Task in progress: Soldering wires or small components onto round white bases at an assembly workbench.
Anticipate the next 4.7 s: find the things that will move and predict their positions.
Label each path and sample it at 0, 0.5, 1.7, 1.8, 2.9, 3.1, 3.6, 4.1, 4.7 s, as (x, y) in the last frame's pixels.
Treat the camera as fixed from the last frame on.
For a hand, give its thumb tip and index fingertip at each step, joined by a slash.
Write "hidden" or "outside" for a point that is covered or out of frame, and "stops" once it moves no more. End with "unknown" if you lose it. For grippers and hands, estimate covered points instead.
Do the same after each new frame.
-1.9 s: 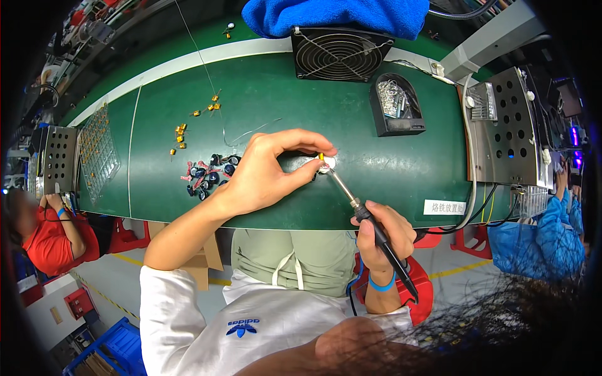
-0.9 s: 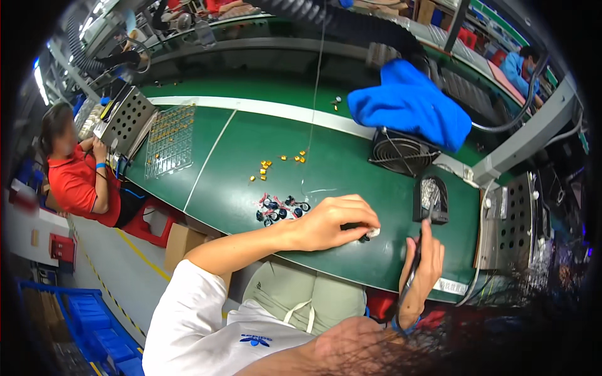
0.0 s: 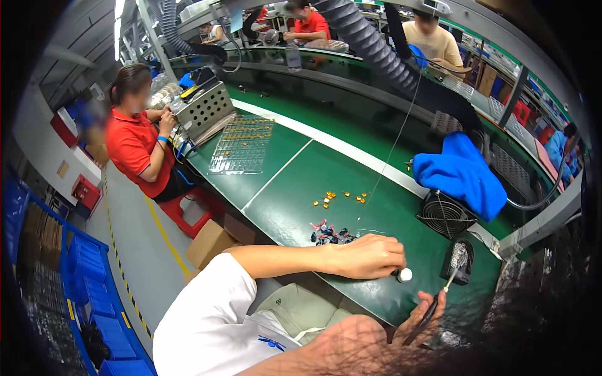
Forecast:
soldering iron: (431, 308) hidden hidden hidden (426, 313) (424, 313) (425, 311) (412, 301) (424, 302)
black round part with wires and gold component: (396, 273) (351, 182) (395, 143) (395, 143) (395, 143) (395, 143) hidden hidden hidden
black round part with red wires: (375, 265) (375, 265) (375, 265) (375, 265) (375, 265) (375, 265) (390, 266) (405, 268) (403, 274)
left hand: (391, 269)/(399, 266) (355, 175)/(356, 169) (355, 189)/(359, 184) (354, 186)/(358, 179) (370, 230)/(376, 225) (367, 240)/(377, 236) (379, 265)/(390, 262) (387, 271)/(401, 269) (351, 234)/(361, 232)

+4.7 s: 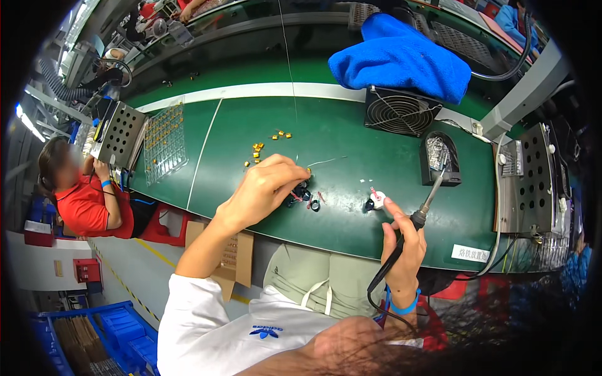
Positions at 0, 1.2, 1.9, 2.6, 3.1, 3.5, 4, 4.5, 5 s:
soldering iron: (414, 226) (407, 256) (402, 252) (407, 252) stops
small gold component: (309, 171) (374, 195) stops
left hand: (297, 180)/(306, 173) (369, 198)/(375, 189) (369, 198)/(377, 189) (369, 198)/(376, 188) (368, 199)/(375, 191) stops
right hand: (384, 222)/(395, 211) (399, 253)/(414, 237) (391, 247)/(406, 231) stops

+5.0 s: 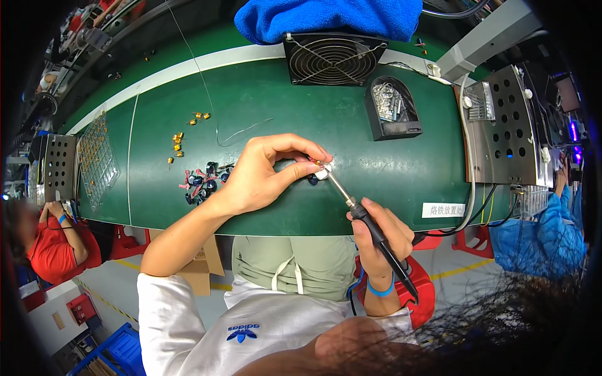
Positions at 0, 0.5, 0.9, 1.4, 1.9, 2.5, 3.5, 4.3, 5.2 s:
soldering iron: (369, 223) (366, 223) (375, 221) (400, 202) (387, 207) (377, 208) (366, 194) (380, 223) (368, 221)
black round part with red wires: (313, 178) (313, 178) (317, 176) (250, 144) hidden hidden hidden hidden hidden
small gold component: (317, 162) (319, 164) (321, 160) (244, 136) hidden hidden hidden hidden hidden
small gold component: hidden hidden hidden hidden hidden hidden (207, 117) (311, 156) (320, 162)
left hand: (312, 167)/(321, 159) (311, 168)/(319, 160) (314, 166)/(323, 156) (238, 138)/(238, 127) (227, 170)/(232, 156) (252, 189)/(266, 175) (195, 125)/(197, 111) (306, 159)/(311, 149) (310, 168)/(315, 161)

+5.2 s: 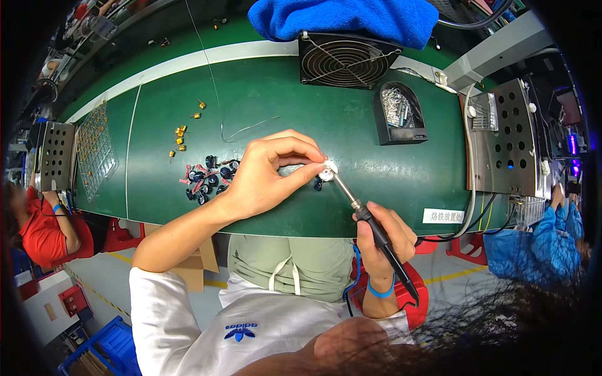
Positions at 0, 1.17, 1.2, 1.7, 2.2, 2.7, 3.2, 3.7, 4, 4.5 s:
soldering iron: (371, 224) (400, 209) (405, 204) (394, 211) (377, 222) (375, 222) (375, 223) (376, 222) (385, 221) (378, 220)
solder wire: (222, 130) (220, 114) (216, 106) (216, 117) (255, 146) (255, 146) (257, 144) (258, 144) (246, 125) (249, 136)
small gold component: (325, 163) hidden hidden hidden (294, 183) (294, 184) (294, 188) (307, 179) (314, 173) (326, 164)
left hand: (315, 168)/(320, 162) (278, 152)/(281, 146) (263, 146)/(265, 141) (259, 152)/(260, 143) (283, 183)/(286, 178) (285, 187)/(288, 181) (285, 187)/(289, 182) (286, 186)/(287, 181) (294, 165)/(299, 158) (317, 168)/(323, 160)
right hand: (360, 219)/(371, 201) (381, 204)/(403, 184) (387, 194)/(411, 174) (382, 209)/(396, 183) (362, 222)/(377, 201) (360, 223)/(373, 201) (359, 223)/(373, 201) (359, 223)/(375, 201) (372, 221)/(387, 199) (365, 218)/(377, 198)

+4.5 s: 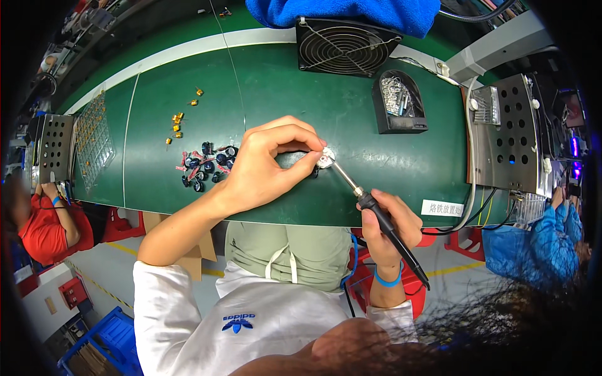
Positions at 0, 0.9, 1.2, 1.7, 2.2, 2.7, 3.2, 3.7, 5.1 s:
soldering iron: (375, 211) (381, 211) (379, 211) (377, 211) (379, 212) (376, 222) (366, 221) stops
left hand: (314, 156)/(321, 148) (314, 157)/(323, 146) (314, 157)/(324, 131) (315, 156)/(326, 132) (316, 158)/(324, 133) (316, 175)/(315, 155) (308, 171)/(313, 164) stops
right hand: (362, 208)/(374, 188) (368, 210)/(380, 188) (367, 210)/(378, 188) (365, 210)/(375, 188) (368, 211)/(380, 188) (364, 221)/(379, 201) (353, 217)/(369, 200) stops

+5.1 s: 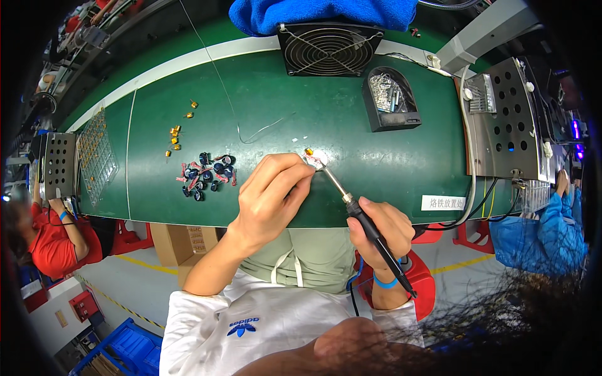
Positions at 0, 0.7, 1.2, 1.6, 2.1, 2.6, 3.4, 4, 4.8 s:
soldering iron: (362, 219) (402, 193) (412, 182) (431, 189) (440, 190) (450, 192) (420, 211) (393, 208) (375, 197)
black round part with red wires: (311, 164) (308, 164) (198, 97) hidden hidden hidden hidden hidden hidden
small gold component: (309, 151) (307, 152) (203, 99) hidden hidden hidden hidden hidden hidden
white and black wired assembly: hidden hidden hidden hidden hidden (219, 28) (176, 62) (152, 113) (152, 113)
black round part with red wires: hidden hidden hidden hidden hidden hidden (227, 160) (227, 160) (270, 161)
left hand: (304, 174)/(307, 167) (302, 174)/(304, 169) (191, 100)/(186, 94) (295, 25)/(297, 0) (314, 27)/(314, 25) (212, 5)/(221, 4) (177, 67)/(176, 58) (200, 143)/(206, 129) (258, 160)/(274, 150)
right hand: (349, 218)/(363, 197) (377, 187)/(398, 164) (398, 172)/(412, 149) (409, 182)/(421, 173) (368, 149)/(376, 138) (399, 178)/(411, 166) (410, 197)/(427, 181) (369, 212)/(384, 189) (349, 185)/(365, 164)

